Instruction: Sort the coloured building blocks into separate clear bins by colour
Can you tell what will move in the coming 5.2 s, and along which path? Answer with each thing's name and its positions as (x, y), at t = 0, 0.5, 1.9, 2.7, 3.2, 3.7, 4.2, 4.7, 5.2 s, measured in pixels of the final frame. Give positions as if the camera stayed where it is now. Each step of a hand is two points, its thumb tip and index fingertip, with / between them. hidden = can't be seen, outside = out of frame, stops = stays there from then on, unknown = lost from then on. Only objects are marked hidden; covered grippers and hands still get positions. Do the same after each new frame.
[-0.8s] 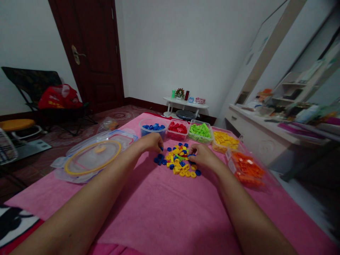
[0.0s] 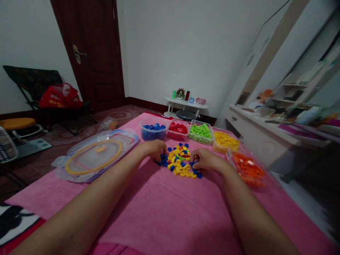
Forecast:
small bunch of green blocks: (180, 159) hidden hidden (182, 157) (183, 150) (197, 141) hidden hidden hidden
left hand: (159, 162)/(165, 158) (179, 145)/(179, 145) (174, 156)/(180, 156) (180, 151)/(176, 154) (186, 145)/(177, 151) (172, 141)/(170, 147) (172, 141)/(170, 147) (175, 145)/(175, 144) (174, 150)/(173, 150)
right hand: (196, 167)/(193, 164) (187, 147)/(186, 145) (183, 160)/(178, 156) (181, 161)/(181, 157) (180, 153)/(177, 146) (192, 139)/(192, 140) unknown

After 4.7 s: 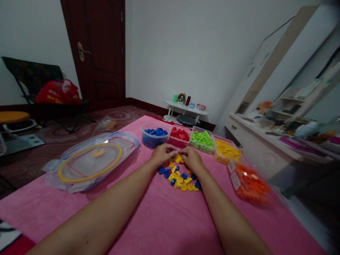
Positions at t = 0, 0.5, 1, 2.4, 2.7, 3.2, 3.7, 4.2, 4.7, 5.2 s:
small bunch of red blocks: (187, 163) (187, 163) (187, 163) (187, 163) (186, 163) (184, 160) (179, 161) (183, 131) hidden hidden
small orange block: hidden hidden hidden hidden hidden (189, 158) (188, 163) (191, 130) (208, 142) hidden
left hand: (177, 153)/(176, 152) (175, 158)/(174, 157) (178, 155)/(179, 155) (179, 161)/(179, 159) (179, 160)/(179, 158) (175, 149)/(177, 149) stops
right hand: (182, 155)/(178, 152) (185, 159)/(184, 157) (189, 156)/(185, 152) (192, 164)/(190, 161) (186, 164)/(184, 162) (187, 164)/(185, 162) (189, 166)/(187, 165) (188, 132)/(188, 132) (211, 136)/(205, 139) (238, 157)/(236, 156)

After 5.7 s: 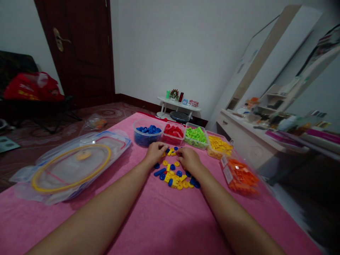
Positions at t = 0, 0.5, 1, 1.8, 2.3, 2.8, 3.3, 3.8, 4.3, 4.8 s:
tiny building block: hidden hidden hidden hidden (184, 150) (197, 141) (224, 152) hidden hidden hidden
handful of yellow blocks: hidden hidden hidden hidden hidden (178, 165) (178, 165) (177, 163) (177, 161) (174, 152)
left hand: (169, 146)/(169, 148) (169, 147)/(169, 148) (164, 168)/(166, 167) (180, 166)/(175, 166) (187, 151)/(183, 155) (188, 150)/(188, 151) (171, 149)/(172, 148) (169, 167)/(171, 162) (171, 168)/(174, 165) (173, 154)/(171, 151)
right hand: (179, 157)/(176, 153) (195, 162)/(194, 162) (198, 166)/(196, 164) (193, 162)/(192, 162) (184, 149)/(183, 149) (199, 143)/(196, 141) (226, 152)/(225, 151) (183, 166)/(181, 164) (178, 163)/(174, 161) (176, 161)/(176, 159)

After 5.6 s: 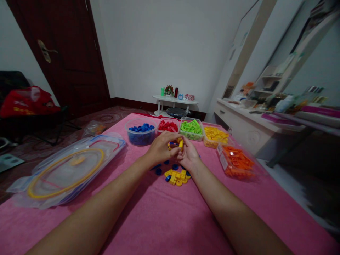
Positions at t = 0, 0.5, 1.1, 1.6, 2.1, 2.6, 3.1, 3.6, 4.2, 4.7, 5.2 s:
handful of blue blocks: hidden hidden hidden hidden hidden (170, 146) (168, 152) (164, 159) (161, 164) (167, 151) (148, 117)
left hand: (177, 148)/(184, 136) (165, 142)/(167, 140) (163, 144)/(165, 142) (161, 139)/(165, 143) (156, 136)/(162, 140) (157, 136)/(162, 142) (157, 136)/(163, 142) (156, 136)/(162, 142) (158, 136)/(163, 141) (168, 133)/(177, 140) (150, 109)/(155, 113)

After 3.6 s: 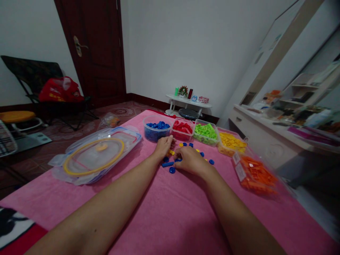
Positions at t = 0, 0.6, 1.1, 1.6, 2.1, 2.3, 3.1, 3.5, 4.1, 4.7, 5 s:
handful of blue blocks: (178, 159) (176, 164) (183, 152) (167, 116) (164, 126) (167, 125) hidden hidden hidden hidden hidden
small bunch of blue blocks: hidden hidden hidden hidden hidden hidden hidden hidden (193, 146) (180, 144) (167, 117)
left hand: (172, 135)/(177, 142) (174, 136)/(178, 141) (185, 134)/(194, 142) (170, 108)/(174, 112) (174, 120)/(172, 126) (171, 123)/(170, 126) (180, 141)/(181, 142) (184, 151)/(185, 150) (183, 150)/(184, 150) (186, 135)/(190, 140) (173, 116)/(175, 116)
right hand: (176, 163)/(175, 161) (179, 166)/(175, 166) (183, 144)/(182, 139) (190, 134)/(188, 134) (187, 138)/(184, 140) (177, 150)/(173, 150) (180, 161)/(174, 160) (195, 142)/(190, 138) (192, 149)/(191, 145) (190, 132)/(189, 128) (184, 144)/(181, 144)

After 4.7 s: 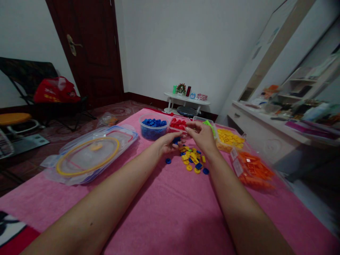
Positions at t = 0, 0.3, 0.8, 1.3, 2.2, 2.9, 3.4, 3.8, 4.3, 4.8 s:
small bunch of blue blocks: (177, 141) (162, 114) (162, 124) hidden hidden hidden hidden hidden hidden hidden
handful of yellow blocks: hidden (167, 150) (167, 150) (167, 150) (187, 134) (188, 138) (222, 128) (238, 134) hidden hidden
left hand: (183, 132)/(187, 137) (169, 113)/(171, 113) (161, 122)/(164, 122) (164, 119)/(163, 116) (184, 138)/(184, 140) (189, 133)/(187, 139) (182, 138)/(183, 139) (182, 144)/(184, 144) (183, 148)/(184, 150) (184, 145)/(184, 148)
right hand: (186, 129)/(185, 124) (181, 141)/(178, 141) (187, 145)/(183, 143) (185, 151)/(179, 147) (187, 136)/(185, 134) (184, 138)/(185, 138) (219, 122)/(218, 122) unknown

